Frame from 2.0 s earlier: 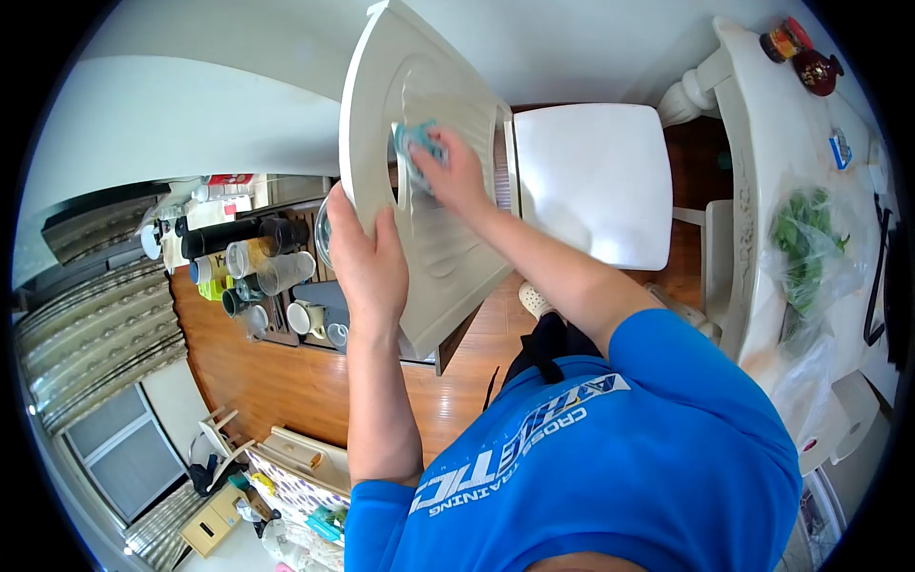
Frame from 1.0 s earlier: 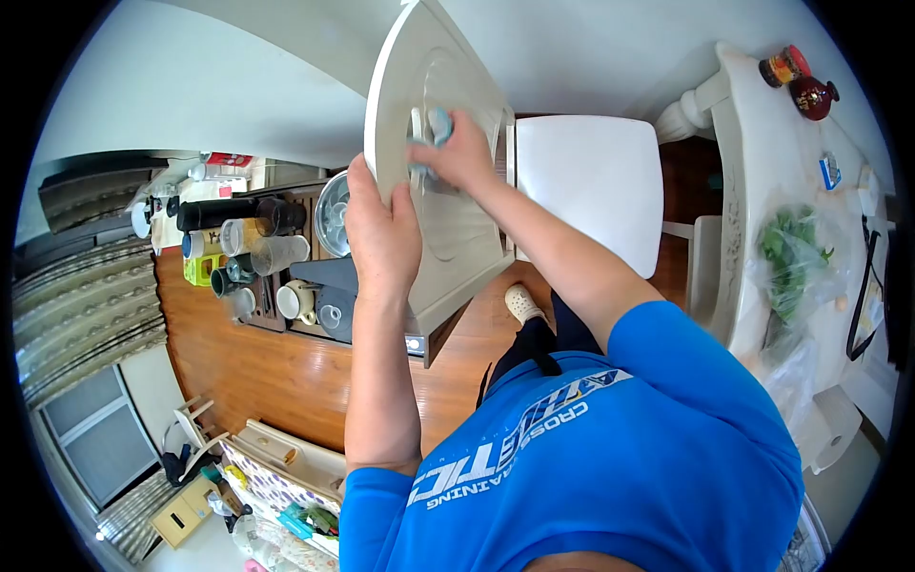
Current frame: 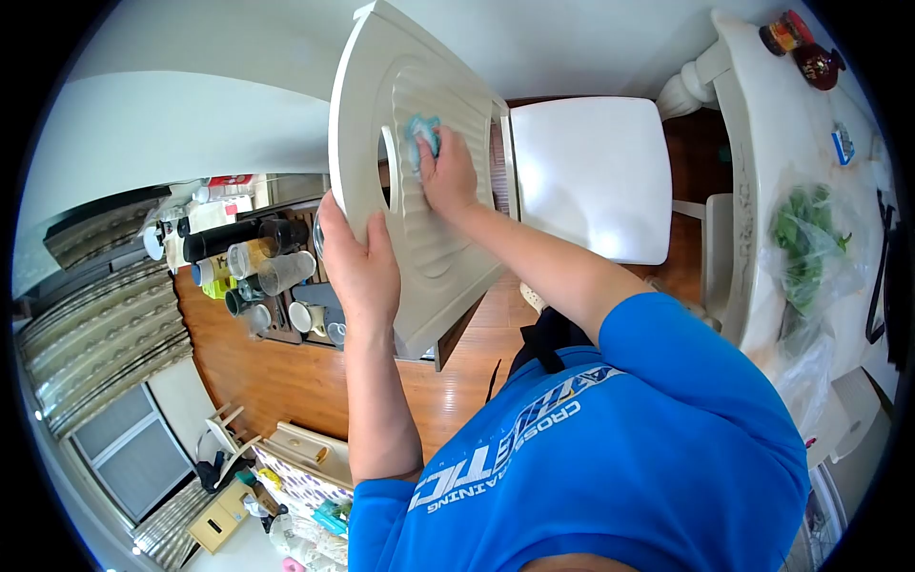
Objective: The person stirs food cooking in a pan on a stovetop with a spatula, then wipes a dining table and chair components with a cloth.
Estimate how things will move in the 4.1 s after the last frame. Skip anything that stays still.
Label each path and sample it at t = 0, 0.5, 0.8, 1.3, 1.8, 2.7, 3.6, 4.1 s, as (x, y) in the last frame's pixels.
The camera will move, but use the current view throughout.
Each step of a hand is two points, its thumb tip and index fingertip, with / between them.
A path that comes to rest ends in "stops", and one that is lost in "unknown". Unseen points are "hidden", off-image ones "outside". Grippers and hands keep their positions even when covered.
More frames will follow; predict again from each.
light blue cleaning cloth: (422, 139) (415, 119) (466, 149) (483, 130) (487, 130) (475, 168) (465, 207) (459, 235)
right hand: (419, 144)/(433, 135) (413, 127)/(428, 116) (459, 149)/(472, 144) (472, 133)/(480, 129) (477, 136)/(483, 136) (468, 172)/(479, 171) (452, 225)/(463, 213) (456, 261)/(459, 235)

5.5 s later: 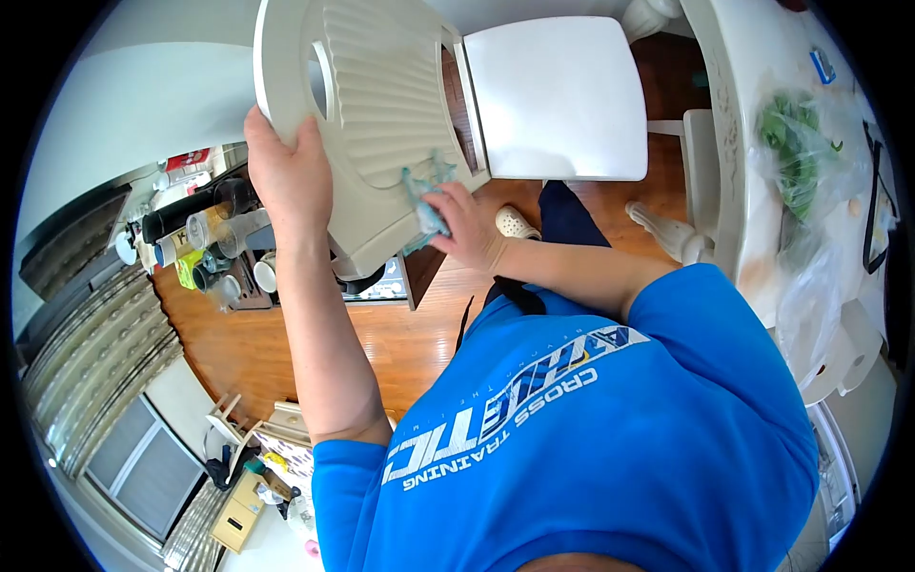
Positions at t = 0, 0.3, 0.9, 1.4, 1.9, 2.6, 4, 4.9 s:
light blue cleaning cloth: (426, 204) (421, 213) (455, 192) (472, 173) (497, 157) (484, 161) (488, 36) (547, 87)
left hand: (307, 117)/(282, 100) (307, 118)/(281, 100) (309, 116)/(279, 99) (306, 116)/(279, 100) (305, 118)/(278, 103) (299, 125)/(259, 118) (293, 149)/(250, 147) (292, 145)/(253, 145)
right hand: (430, 238)/(422, 199) (428, 249)/(424, 207) (448, 221)/(459, 180) (470, 199)/(471, 177) (506, 180)/(495, 167) (498, 167)/(486, 164) (501, 44)/(499, 36) (552, 96)/(557, 84)

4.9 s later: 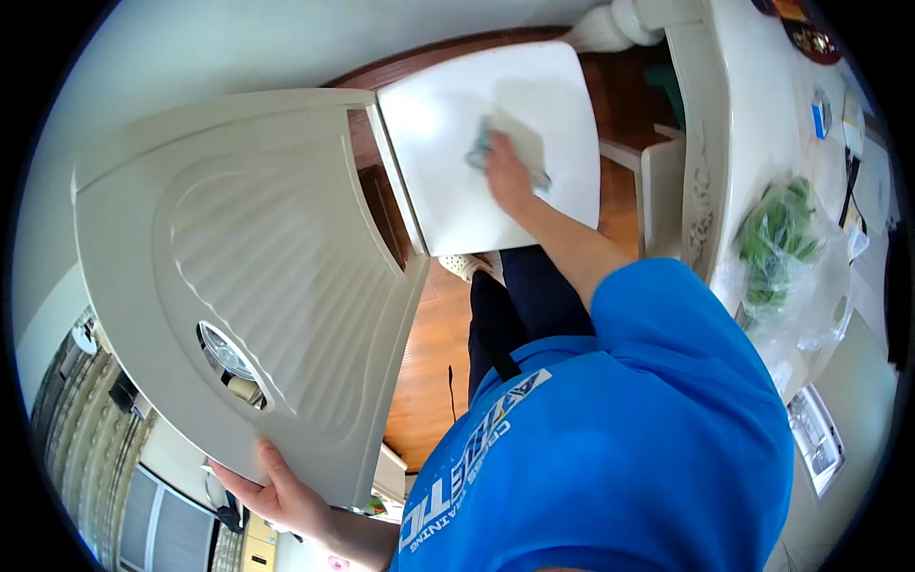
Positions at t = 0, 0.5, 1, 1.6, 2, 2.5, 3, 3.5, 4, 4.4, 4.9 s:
light blue cleaning cloth: (486, 147) (599, 196) (523, 209) (444, 237) (420, 281) (356, 387) (383, 543) (353, 492) (381, 453) (399, 344) (367, 292)
left hand: (255, 442)/(213, 434) (249, 441)/(208, 428) (253, 438)/(209, 424) (251, 437)/(210, 425) (254, 438)/(217, 421) (247, 451)/(215, 431) (383, 538)/(369, 545) (343, 496)/(324, 484) (374, 456)/(367, 443) (396, 352)/(397, 339) (361, 297)/(360, 276)
right hand: (493, 161)/(497, 141) (584, 206)/(597, 205) (533, 224)/(532, 210) (450, 244)/(445, 236) (426, 289)/(414, 272) (365, 393)/(336, 367) (399, 549)/(369, 534) (279, 452)/(222, 414) (330, 476)/(271, 450) (335, 472)/(277, 445) (339, 473)/(280, 451)

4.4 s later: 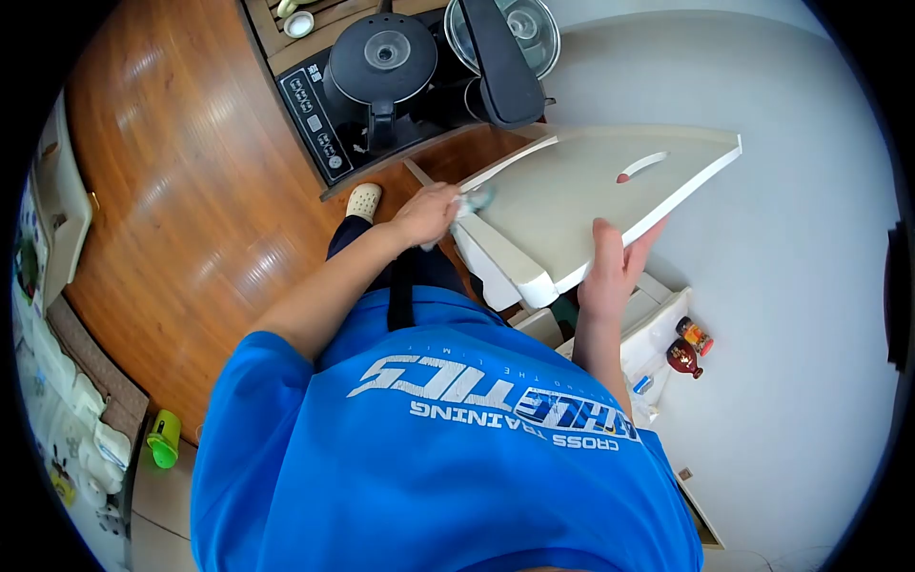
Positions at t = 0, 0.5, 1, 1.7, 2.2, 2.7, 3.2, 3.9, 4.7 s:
light blue cleaning cloth: (467, 203) (521, 170) (534, 153) (593, 128) (667, 129) (529, 168) (570, 218) (499, 261) (436, 355)
left hand: (460, 202)/(463, 197) (526, 167)/(528, 162) (536, 164)/(539, 158) (595, 135)/(593, 139) (668, 135)/(672, 135) (535, 176)/(545, 169) (553, 241)/(577, 218) (465, 282)/(500, 267) (446, 348)/(460, 330)
right hand: (601, 224)/(652, 184) (599, 228)/(657, 192) (594, 232)/(658, 191) (586, 239)/(660, 201) (587, 235)/(658, 199) (600, 229)/(664, 195) (600, 223)/(668, 196) (608, 213)/(669, 196) (498, 385)/(524, 325)

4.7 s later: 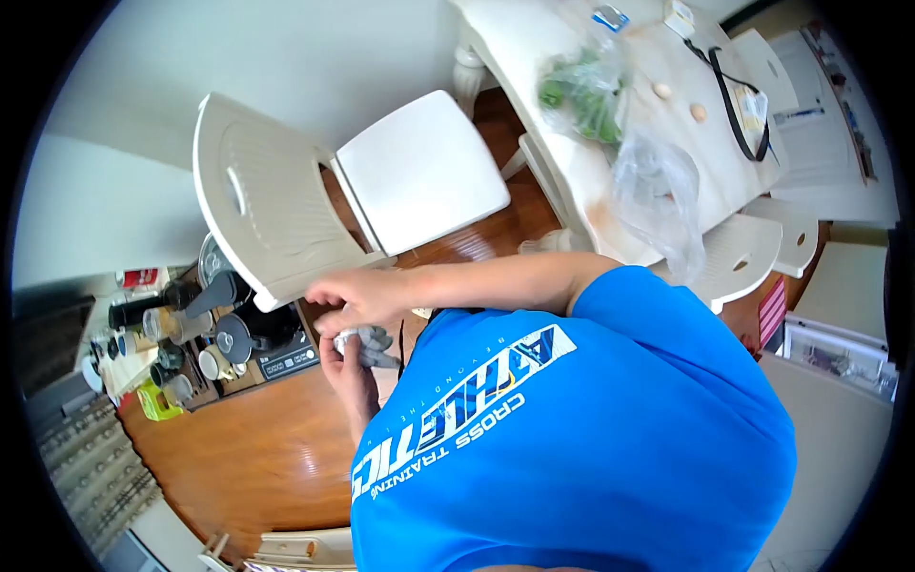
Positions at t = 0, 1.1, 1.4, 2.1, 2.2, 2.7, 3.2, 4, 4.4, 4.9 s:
light blue cleaning cloth: (366, 345) (627, 289) (687, 311) (653, 290) (649, 287) (650, 354) (756, 335) (767, 249) (764, 235) (737, 249)
left hand: (355, 338)/(345, 324) (563, 282)/(566, 280) (523, 268)/(525, 268) (456, 259)/(459, 262) (444, 262)/(447, 265) (562, 307)/(562, 298) (719, 311)/(724, 283) stops
right hand: (324, 331)/(312, 291) (629, 277)/(637, 257) (685, 310)/(699, 285) (675, 288)/(674, 280) (652, 282)/(653, 275) (645, 354)/(654, 341) (756, 329)/(762, 323) (767, 252)/(765, 237) (765, 242)/(762, 228) (740, 253)/(737, 239)

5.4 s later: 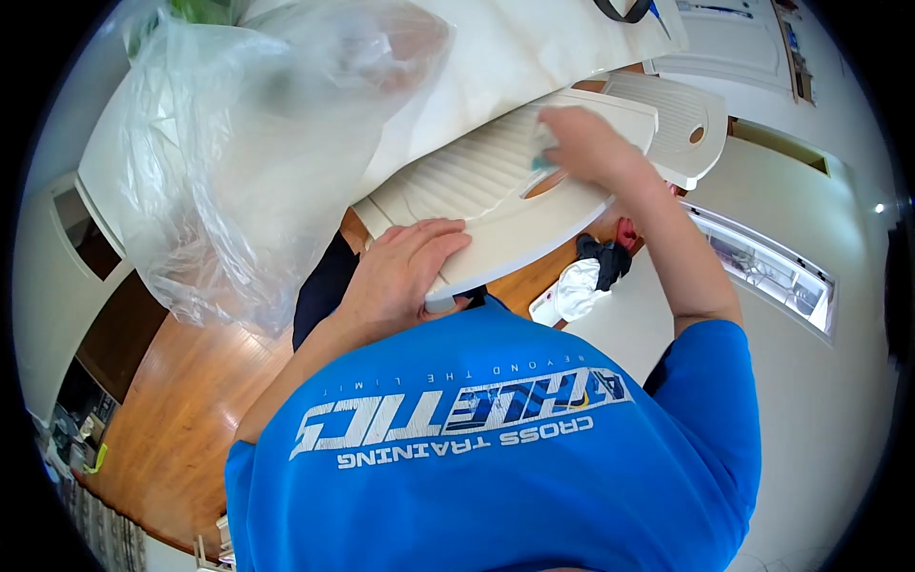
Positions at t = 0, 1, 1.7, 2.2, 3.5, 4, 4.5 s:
light blue cleaning cloth: (546, 147) (516, 261) (639, 162) (546, 304) (669, 260) (694, 240) (715, 230)
left hand: (454, 300)/(470, 240) (457, 317)/(472, 232) (526, 278)/(544, 212) (530, 244)/(526, 198) (727, 213)/(724, 209) stops
right hand: (543, 156)/(538, 122) (510, 275)/(523, 243) (630, 171)/(652, 165) (554, 301)/(550, 290) (678, 262)/(670, 255) (701, 241)/(695, 236) (721, 231)/(717, 225)

